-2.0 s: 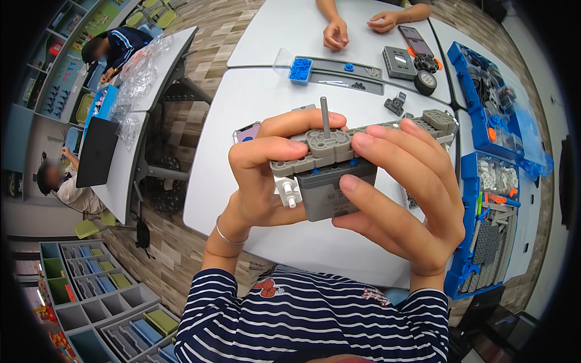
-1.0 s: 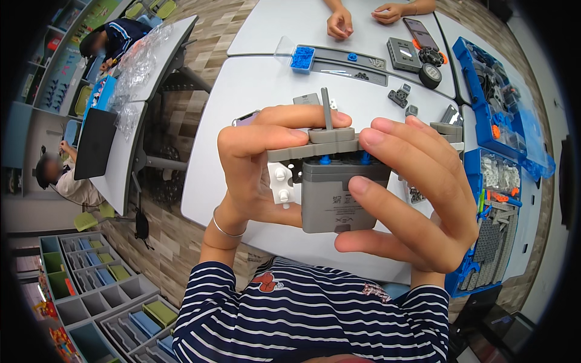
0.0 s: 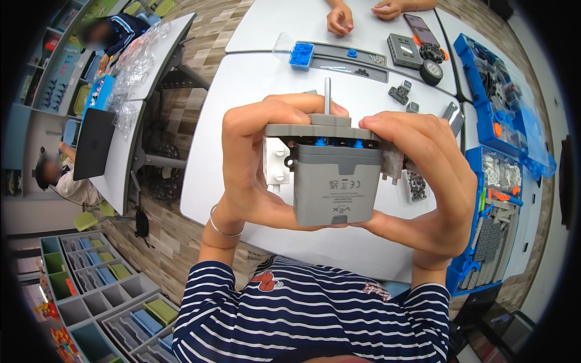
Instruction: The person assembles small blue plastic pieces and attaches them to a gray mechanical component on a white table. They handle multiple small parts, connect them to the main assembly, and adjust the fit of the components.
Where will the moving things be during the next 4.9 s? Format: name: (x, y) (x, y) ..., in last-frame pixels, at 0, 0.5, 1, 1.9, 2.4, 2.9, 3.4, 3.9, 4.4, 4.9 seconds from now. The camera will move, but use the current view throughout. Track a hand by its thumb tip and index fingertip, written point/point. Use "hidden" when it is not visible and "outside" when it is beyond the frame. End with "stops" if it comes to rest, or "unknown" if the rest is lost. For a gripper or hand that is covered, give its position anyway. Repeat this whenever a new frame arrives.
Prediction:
gray motor and beam assembly: (336, 167) (337, 184) (336, 200) (341, 192) (339, 188) (337, 172) (348, 81) (355, 69) (373, 92) (380, 132)
white plastic corner connector: (276, 163) (275, 185) (272, 208) (289, 202) (277, 191) (279, 182) (296, 71) (313, 61) (341, 86) (404, 139)
left hand: (344, 220)/(304, 118) (340, 228)/(309, 141) (338, 240)/(303, 164) (345, 231)/(327, 153) (339, 235)/(313, 144) (342, 222)/(315, 127) (337, 114)/(316, 46) (333, 89)/(321, 33) (347, 124)/(335, 59) (370, 174)/(366, 112)
right hand: (356, 209)/(367, 129) (347, 231)/(372, 147) (347, 231)/(373, 156) (348, 226)/(380, 142) (359, 208)/(376, 144) (366, 189)/(369, 135) (372, 116)/(379, 60) (378, 93)/(379, 67) (389, 116)/(380, 81) (355, 163)/(341, 80)

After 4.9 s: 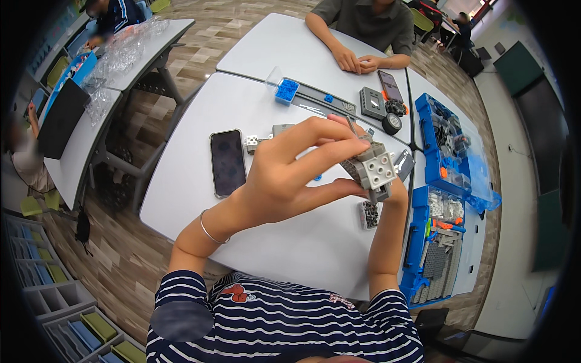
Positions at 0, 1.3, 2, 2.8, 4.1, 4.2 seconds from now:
gray motor and beam assembly: (361, 163) (369, 167) (370, 170) (335, 167) (324, 179) (323, 179)
white plastic corner connector: (379, 170) (397, 167) (392, 163) (358, 135) (355, 149) (356, 150)
left hand: (354, 192)/(367, 146) (354, 190)/(372, 155) (352, 184)/(373, 159) (339, 133)/(355, 129) (349, 140)/(352, 168) (351, 144)/(352, 170)
right hand: (332, 188)/(332, 121) (381, 201)/(385, 136) (370, 185)/(387, 140) (361, 152)/(365, 135) (354, 154)/(353, 140) (355, 156)/(353, 140)

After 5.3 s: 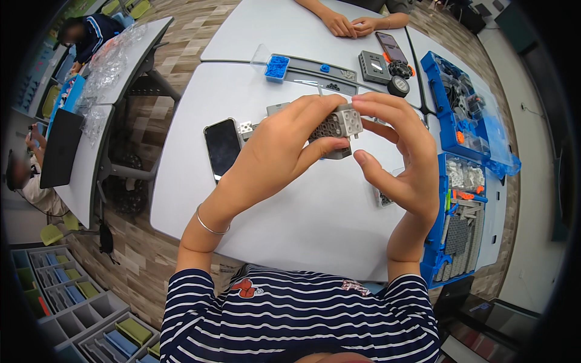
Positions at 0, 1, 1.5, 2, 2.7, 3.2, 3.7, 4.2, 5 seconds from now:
gray motor and beam assembly: (327, 132) (334, 147) (252, 163) (236, 181) (261, 194) (280, 220) (283, 220) (284, 225) (279, 228)
gray motor and beam assembly: (271, 116) (271, 116) (271, 116) (280, 121) stops
white plastic corner connector: (350, 122) (354, 135) (269, 120) (250, 146) (277, 161) (283, 187) (294, 191) (297, 193) (292, 197)
left hand: (338, 141)/(341, 100) (345, 156)/(346, 108) (250, 119)/(272, 136) (231, 137)/(252, 158) (265, 158)/(275, 172) (280, 193)/(282, 191) (291, 195)/(287, 195) (295, 203)/(283, 195) (284, 205)/(280, 205)
right hand: (357, 145)/(359, 106) (359, 134)/(356, 145) (329, 133)/(334, 139) (306, 124)/(308, 111) (293, 165)/(286, 143) (296, 194)/(285, 180) (310, 199)/(289, 179) (302, 204)/(310, 194) (297, 204)/(312, 202)

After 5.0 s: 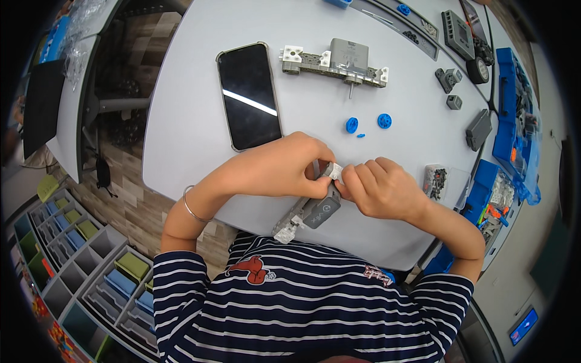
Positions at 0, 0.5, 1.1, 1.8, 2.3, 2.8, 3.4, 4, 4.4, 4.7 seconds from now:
gray motor and beam assembly: (310, 209) (339, 199) (372, 187) (353, 156) (383, 184) (382, 190) (342, 207) (343, 190) (361, 176) (351, 163)
white plastic corner connector: (335, 172) (358, 162) (387, 201) (387, 201) (393, 193) (410, 217) (425, 162) (372, 190) (400, 187) (420, 176)
left hand: (326, 185)/(317, 177) (347, 179)/(336, 161) (353, 210)/(363, 188) (365, 204)/(350, 200) (363, 202)/(374, 179) (369, 227)/(376, 210) (336, 127)/(328, 131) (347, 196)/(336, 171) (375, 200)/(354, 144) (363, 188)/(356, 135)
right hand: (339, 180)/(359, 183) (359, 176)/(363, 161) (364, 227)/(390, 172) (374, 204)/(383, 200) (379, 205)/(375, 200) (399, 226)/(378, 215) (435, 157)/(418, 166) (372, 191)/(362, 188) (409, 187)/(392, 184) (414, 180)/(413, 169)

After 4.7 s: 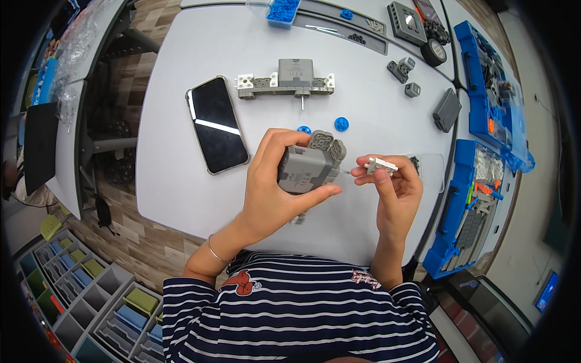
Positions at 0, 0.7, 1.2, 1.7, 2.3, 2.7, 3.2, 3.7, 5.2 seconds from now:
gray motor and beam assembly: (310, 168) (322, 169) (322, 169) (321, 170) (322, 170) (323, 170) (321, 171) stops
white plastic corner connector: (380, 166) (368, 166) (359, 157) (349, 152) (347, 146) (350, 141) (340, 148) (351, 153) (357, 89)
left hand: (328, 189)/(309, 142) (335, 183)/(326, 146) (334, 181)/(328, 148) (331, 180)/(326, 146) (327, 180)/(323, 145) (330, 181)/(323, 145) (330, 182)/(322, 148) (334, 182)/(328, 147) (330, 186)/(328, 150)
right hand: (375, 172)/(371, 161) (358, 163)/(372, 159) (352, 164)/(361, 155) (345, 159)/(352, 149) (342, 156)/(346, 146) (347, 152)/(347, 145) (338, 159)/(342, 148) (346, 161)/(351, 150) (355, 73)/(342, 76)

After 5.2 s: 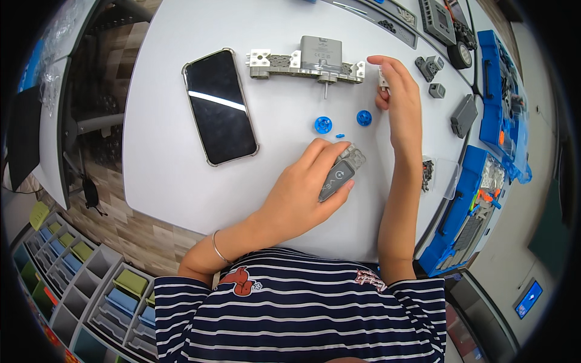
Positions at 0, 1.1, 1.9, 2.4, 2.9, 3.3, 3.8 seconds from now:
gray motor and beam assembly: (340, 172) (334, 167) (339, 171) (344, 178) (340, 185) (347, 202) (347, 202)
white plastic corner connector: (383, 81) (362, 147) (366, 143) (366, 149) (362, 184) (370, 206) (368, 208)
left hand: (346, 185)/(347, 146) (346, 176)/(342, 136) (349, 185)/(343, 137) (359, 199)/(351, 146) (366, 200)/(360, 163) (365, 228)/(382, 177) (360, 227)/(378, 178)
right hand: (385, 63)/(368, 63) (357, 155)/(370, 145) (362, 152)/(374, 145) (364, 159)/(372, 153) (366, 192)/(371, 186) (365, 215)/(376, 205) (357, 220)/(373, 205)

